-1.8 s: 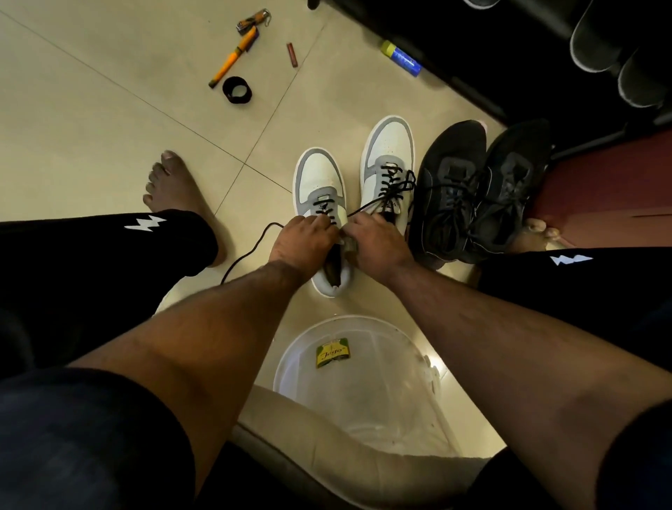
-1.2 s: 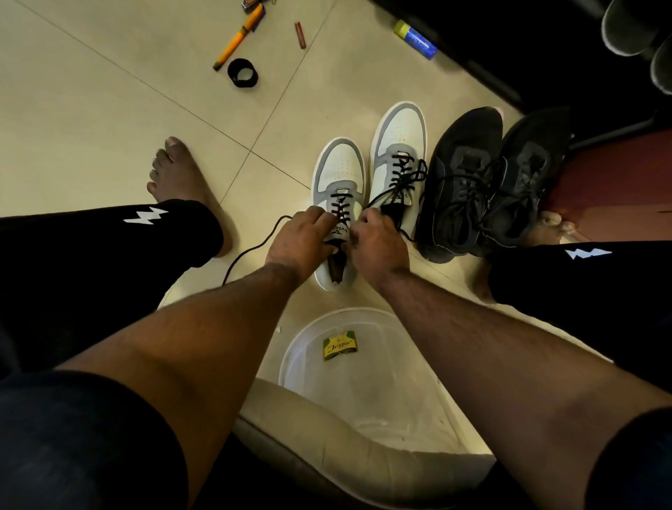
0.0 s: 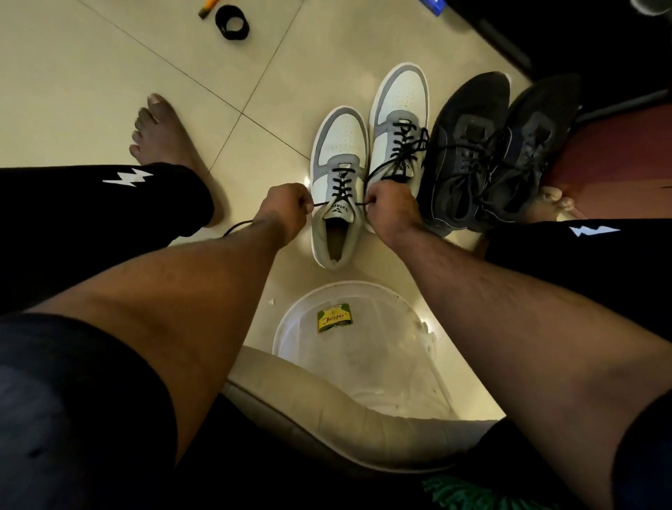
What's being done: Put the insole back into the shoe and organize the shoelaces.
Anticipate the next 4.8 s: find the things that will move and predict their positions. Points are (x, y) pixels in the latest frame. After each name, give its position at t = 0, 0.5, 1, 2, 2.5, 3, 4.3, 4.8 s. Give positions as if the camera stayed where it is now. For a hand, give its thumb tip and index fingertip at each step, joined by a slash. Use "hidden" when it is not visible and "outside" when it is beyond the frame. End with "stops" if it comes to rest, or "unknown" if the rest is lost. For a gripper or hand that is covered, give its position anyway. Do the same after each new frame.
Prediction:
white and grey sneaker: (338, 186) (344, 211) (364, 290) (352, 211) (343, 196) stops
left hand: (298, 206)/(310, 209) (329, 178)/(345, 191) (312, 14)/outside outside (206, 154)/(173, 128) (336, 146)/(329, 136) (300, 210)/(308, 210) (347, 137)/(348, 159)
right hand: (372, 201)/(367, 201) (384, 185)/(370, 187) outside outside (532, 105)/(535, 97) (374, 150)/(365, 145) (384, 204)/(380, 206) (366, 159)/(363, 160)

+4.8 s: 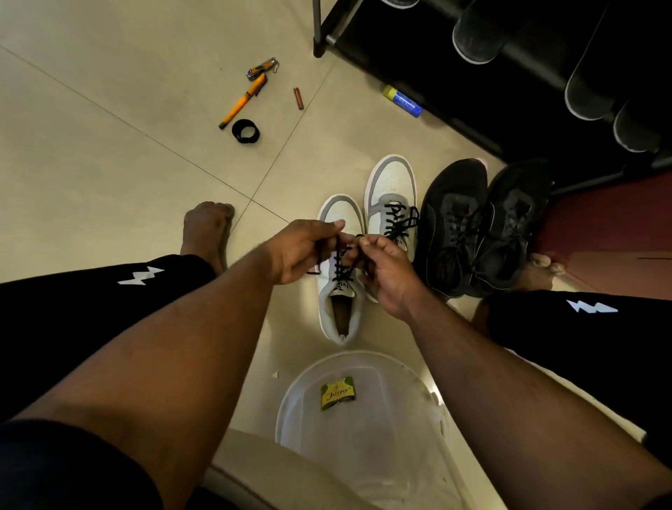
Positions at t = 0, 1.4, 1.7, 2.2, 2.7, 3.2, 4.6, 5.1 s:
white and grey sneaker: (340, 269) (341, 270) (339, 269) (341, 267) (340, 267) (340, 262) outside outside
white and grey sneaker: (391, 216) (391, 216) (391, 216) (391, 216) (391, 216) (391, 216) outside outside
left hand: (342, 223)/(344, 241) (338, 251)/(337, 256) (334, 248)/(335, 252) (353, 270)/(342, 276) (302, 281)/(289, 284) (355, 340)/(350, 315) outside outside
right hand: (360, 240)/(357, 242) (355, 268)/(364, 262) (351, 268)/(340, 264) (350, 270)/(363, 260) (408, 268)/(415, 266) (375, 313)/(376, 291) unknown

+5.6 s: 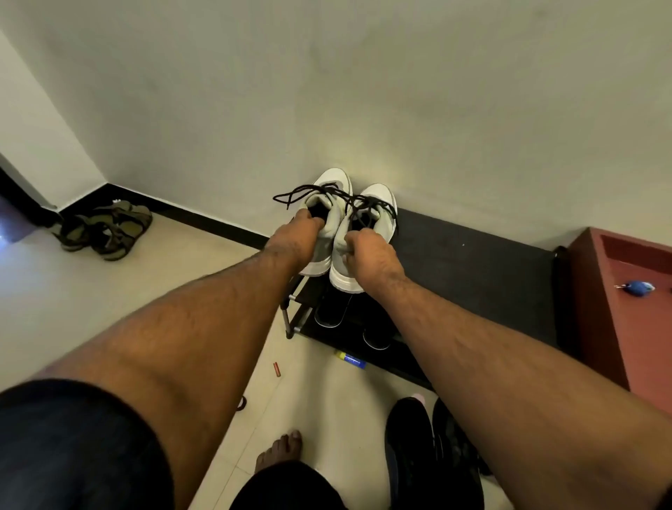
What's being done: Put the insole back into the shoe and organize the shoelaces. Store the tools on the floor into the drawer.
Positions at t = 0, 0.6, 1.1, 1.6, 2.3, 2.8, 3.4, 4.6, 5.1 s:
black sneaker: (411, 454) (411, 454) (409, 458) (410, 457) (423, 365) (449, 240) (447, 253) (442, 256) (442, 256)
black sneaker: (458, 457) (458, 457) (458, 451) (461, 466) (527, 420) (527, 257) (514, 268) hidden hidden
left hand: (313, 239)/(317, 227) (414, 472)/(412, 457) outside outside (432, 482)/(440, 459) (459, 286)/(466, 284) (453, 296)/(470, 267) (233, 410)/(238, 398) (239, 398)/(240, 393)
right hand: (350, 255)/(349, 255) (462, 481)/(450, 476) outside/(450, 506) outside outside (542, 310)/(523, 306) (513, 309)/(506, 302) (286, 391)/(277, 374) (255, 352)/(247, 350)

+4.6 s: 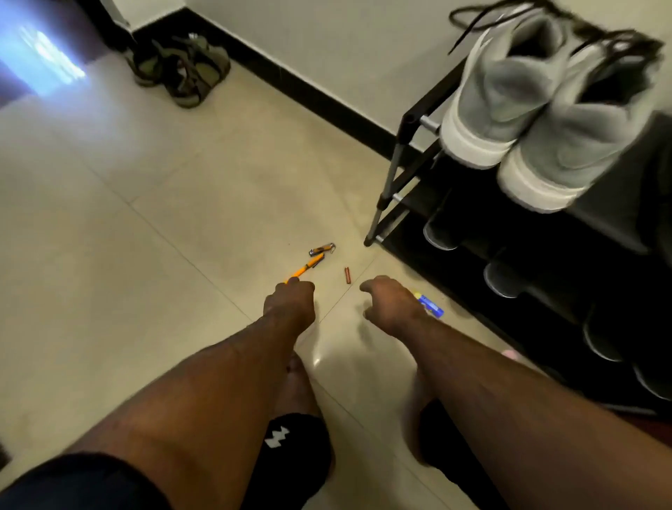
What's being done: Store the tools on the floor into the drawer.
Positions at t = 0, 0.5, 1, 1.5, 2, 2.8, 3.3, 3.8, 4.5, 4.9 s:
orange pen: (304, 269) (304, 269) (304, 269) (304, 269) (304, 269) (304, 269) (304, 269) (311, 264) (457, 313) hidden
black band: hidden (308, 296) (335, 282) outside outside hidden hidden hidden outside outside
nail clipper: (321, 249) (315, 251) (353, 258) outside outside outside stops
left hand: (303, 307)/(309, 296) (303, 294)/(304, 288) (333, 287)/(330, 276) outside outside outside (373, 314)/(364, 287) (312, 268)/(305, 259) (469, 319)/(448, 302) unknown
right hand: (370, 307)/(361, 285) (327, 250)/(318, 246) (368, 262)/(363, 260) outside outside outside (441, 299)/(434, 291) (350, 278)/(349, 276) (496, 347)/(506, 326) unknown

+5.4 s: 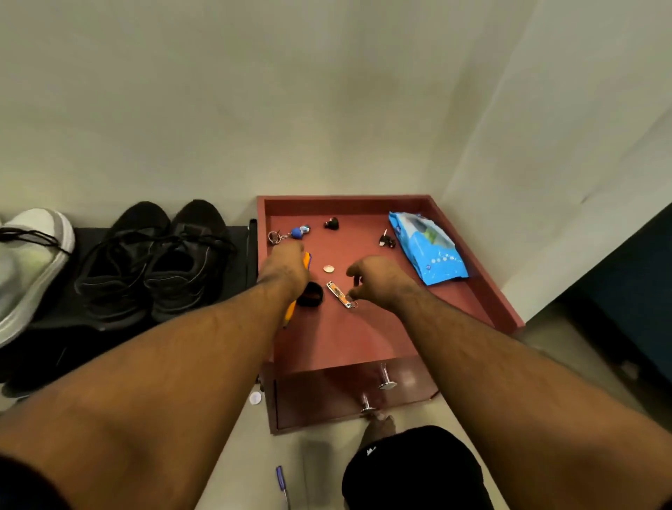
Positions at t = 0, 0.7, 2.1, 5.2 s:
small pink jar: (206, 401) (206, 401) (210, 431) hidden
left hand: (299, 265)/(300, 256) (243, 292)/(252, 283) (132, 449)/(138, 440) unknown
right hand: (349, 293)/(348, 270) (282, 300)/(283, 301) (213, 427)/(205, 420) unknown

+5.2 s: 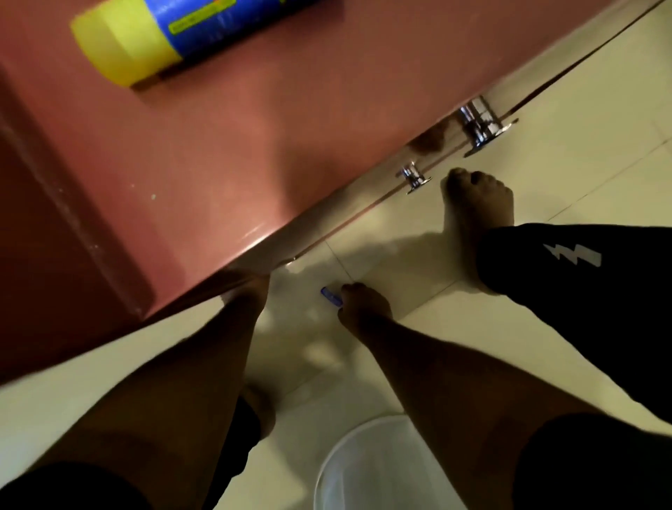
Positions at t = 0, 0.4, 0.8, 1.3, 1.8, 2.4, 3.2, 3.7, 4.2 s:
blue and yellow glue stick: (189, 26) (189, 26) (189, 26) (189, 26) (189, 26) (189, 26) (189, 26) outside (385, 151)
small pink jar: hidden hidden outside outside outside outside outside outside (583, 177)
blue ballpoint pen: hidden (332, 291) (313, 280) (382, 265) outside outside stops
red drawer with metal knob: (467, 121) (467, 121) (467, 121) (467, 121) (467, 121) (478, 108) (580, 279) outside outside

